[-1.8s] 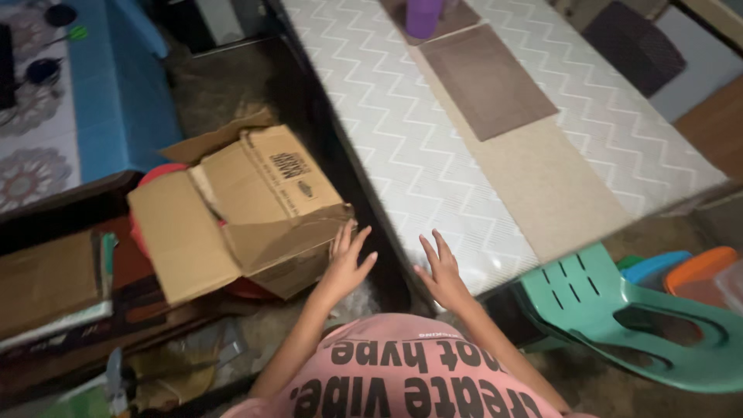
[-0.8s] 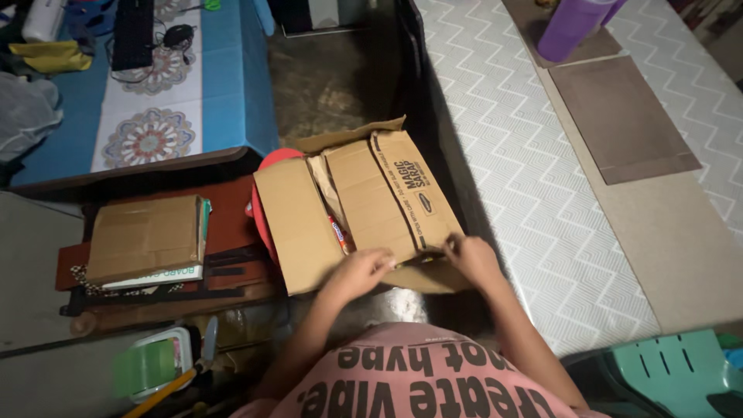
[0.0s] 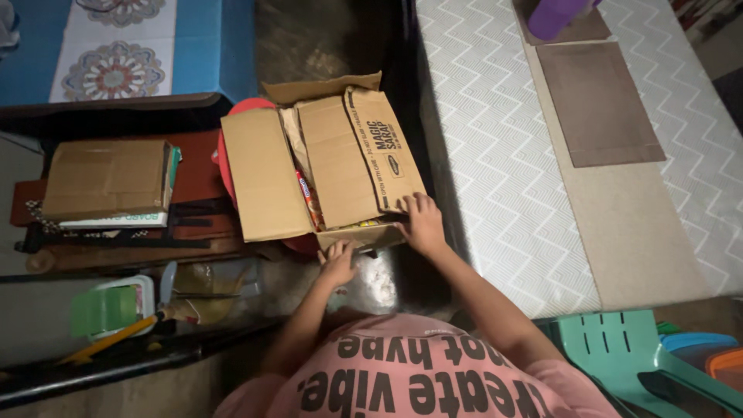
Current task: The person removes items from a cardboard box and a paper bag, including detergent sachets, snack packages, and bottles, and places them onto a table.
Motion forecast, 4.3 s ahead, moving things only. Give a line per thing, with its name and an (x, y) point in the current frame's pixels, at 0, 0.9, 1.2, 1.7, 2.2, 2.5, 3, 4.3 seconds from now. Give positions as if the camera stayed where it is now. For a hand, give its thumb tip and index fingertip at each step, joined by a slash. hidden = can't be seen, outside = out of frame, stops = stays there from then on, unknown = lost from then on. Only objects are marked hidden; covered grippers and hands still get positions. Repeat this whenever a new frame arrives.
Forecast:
flat cardboard sheet: (337, 163) (341, 161) (340, 157) (352, 151) (363, 127) (361, 117) (399, 103) (453, 63)
brown paper bag: (293, 137) (293, 137) (293, 137) (293, 137) (293, 137) (293, 137) (293, 137) (344, 166)
left hand: (360, 268)/(352, 240) (326, 189)/(313, 179) (323, 180)/(316, 174) (327, 167)/(324, 157) (319, 128)/(319, 122) (318, 135)/(326, 131) (384, 135)/(378, 116) (317, 152)/(296, 147)
right hand: (399, 220)/(409, 199) (428, 186)/(440, 176) (416, 187)/(404, 195) (419, 162)/(416, 170) (386, 136)/(393, 122) (380, 129)/(389, 122) (422, 153)/(414, 152) (378, 148)/(379, 150)

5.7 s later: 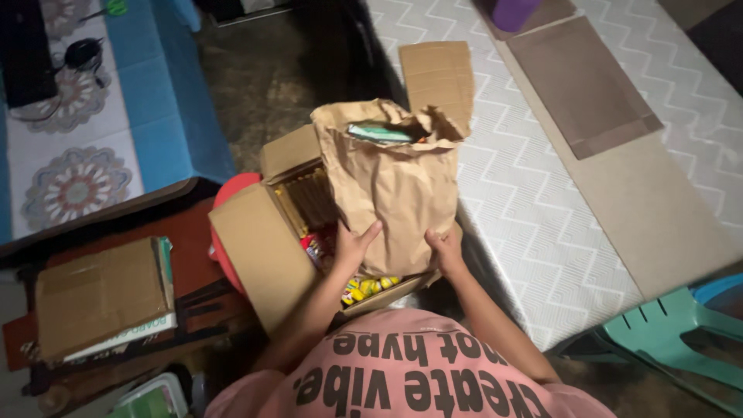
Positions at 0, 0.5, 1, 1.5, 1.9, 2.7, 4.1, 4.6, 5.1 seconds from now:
brown paper bag: (392, 192) (532, 192) (552, 221) (528, 228) (537, 224) (543, 235) (597, 234) stops
dark green scouring pad pack: (381, 134) (534, 142) (544, 189) (512, 200) (595, 187) (647, 186) (569, 211) stops
orange sachet strip: hidden (549, 170) (552, 226) (525, 238) (531, 239) (543, 243) (548, 218) (612, 218) (663, 228)
left hand: (379, 224)/(360, 203) (502, 226)/(491, 206) (509, 238)/(500, 217) (484, 235)/(483, 219) (513, 239)/(515, 211) (497, 257)/(502, 222) (586, 206)/(616, 181) (622, 211)/(630, 191) (638, 203)/(631, 197)
right hand: (428, 230)/(432, 211) (541, 248)/(556, 229) (554, 272)/(561, 254) (611, 281)/(641, 241) (593, 223)/(597, 190) (660, 205)/(640, 203) (582, 247)/(570, 226) (654, 234)/(666, 189) outside

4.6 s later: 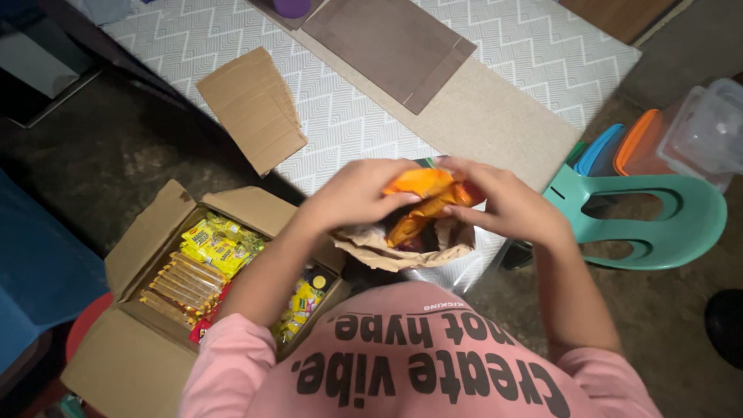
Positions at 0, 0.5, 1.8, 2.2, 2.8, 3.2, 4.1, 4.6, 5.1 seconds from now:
brown paper bag: (404, 235) (404, 235) (404, 235) (404, 235) (404, 235) (390, 226) stops
orange sachet strip: (427, 197) (469, 190) (488, 187) (485, 185) stops
small white box: (369, 225) (369, 225) (369, 225) (369, 225) hidden hidden (510, 200) (448, 249) (458, 248)
left hand: (414, 201)/(418, 174) (420, 190)/(420, 180) (493, 186)/(487, 184) (492, 204)/(470, 183) (423, 206)/(418, 203) (363, 220)/(363, 219) (404, 236)/(393, 227) (406, 202)/(401, 205) (392, 234)/(390, 204)
right hand: (449, 212)/(439, 163) (551, 172)/(555, 148) (509, 186)/(505, 182) (493, 202)/(510, 174) (484, 202)/(492, 175) (430, 230)/(421, 217) (533, 198)/(525, 187) (454, 239)/(460, 225) (485, 216)/(486, 200)

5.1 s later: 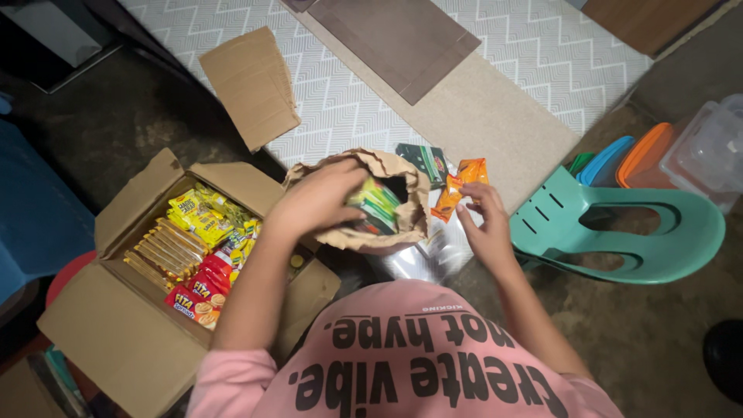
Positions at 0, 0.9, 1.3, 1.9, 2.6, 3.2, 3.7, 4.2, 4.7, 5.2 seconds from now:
brown paper bag: (362, 202) (362, 202) (362, 202) (362, 202) (357, 193) (338, 156) (317, 150) stops
green sponge pack with red label: (375, 206) (502, 194) (467, 220) (464, 215) stops
clear packet with green label: hidden hidden hidden hidden hidden hidden (359, 150) (421, 216) (410, 207) (410, 204)
red, white and blue Champion detergent pack: hidden (374, 224) (374, 224) (374, 224) (364, 210) (354, 167) stops
left hand: (359, 217)/(360, 186) (376, 214)/(373, 207) (351, 203)/(350, 204) (350, 204)/(348, 205) (341, 194)/(339, 191) (327, 150)/(330, 153) (332, 140)/(331, 133) (328, 172)/(329, 170) (344, 170)/(338, 164) (341, 183)/(339, 155)
right hand: (459, 207)/(461, 191) (521, 205)/(510, 201) (469, 220)/(486, 223) (460, 233)/(476, 233) (387, 238)/(383, 226) (382, 194)/(388, 181) (410, 196)/(421, 163) (420, 214)/(432, 196) (416, 209)/(422, 193) (417, 211)/(420, 195)

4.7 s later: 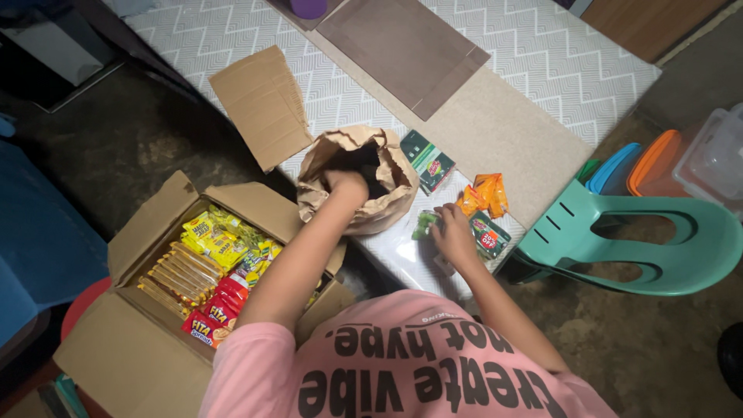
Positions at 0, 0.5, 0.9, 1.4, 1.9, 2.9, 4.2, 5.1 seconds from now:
brown paper bag: (358, 180) (358, 180) (358, 180) (358, 180) (358, 180) (358, 180) (358, 180) (366, 194)
red, white and blue Champion detergent pack: (367, 185) (370, 184) (355, 165) (411, 244) (444, 225) (416, 222) (415, 233) (415, 233)
pink and white Surf sachet strip: hidden hidden hidden hidden hidden hidden (364, 151) (414, 151)
left hand: (357, 187)/(351, 181) (359, 203)/(357, 175) (351, 193)/(329, 142) (428, 282)/(418, 209) (367, 180)/(363, 154) (378, 178)/(373, 176) (338, 148)/(343, 143) (358, 193)/(335, 127)
right hand: (432, 225)/(437, 209) (434, 228)/(437, 212) (422, 227)/(427, 203) (393, 272)/(435, 200) (432, 247)/(430, 232) (409, 235)/(432, 229) (365, 184)/(376, 125) (438, 125)/(435, 106)

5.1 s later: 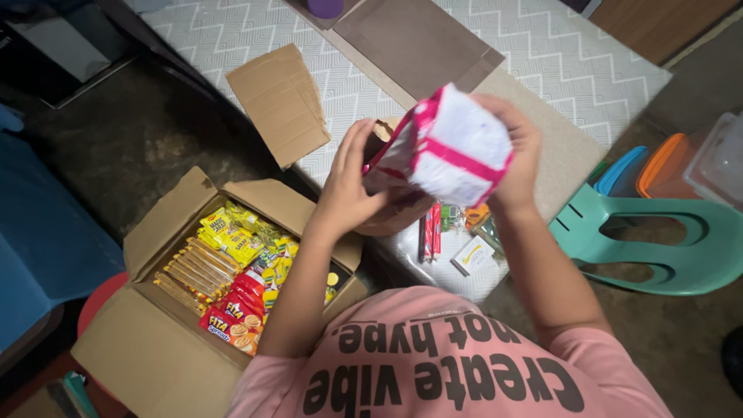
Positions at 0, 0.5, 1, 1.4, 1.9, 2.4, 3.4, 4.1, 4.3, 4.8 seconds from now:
brown paper bag: (389, 192) (369, 178) stops
pink and white Surf sachet strip: (447, 149) (555, 138) (601, 210) (599, 245) (636, 213) (623, 128) (529, 159) (527, 161) (529, 167) (528, 171)
left hand: (384, 190)/(367, 124) (443, 208)/(449, 164) (583, 253)/(583, 204) (658, 238)/(651, 222) (645, 195)/(627, 189) (620, 120)/(610, 106) (534, 191)/(531, 190) (535, 190)/(524, 185) (530, 197)/(520, 192) (524, 200)/(511, 194)
right hand: (473, 123)/(470, 104) (651, 91)/(645, 59) (690, 160)/(675, 141) (604, 257)/(583, 243) (679, 245)/(679, 229) (635, 165)/(644, 138) (540, 139)/(538, 134) (535, 156)/(526, 137) (561, 147)/(550, 148) (537, 148)/(542, 118)

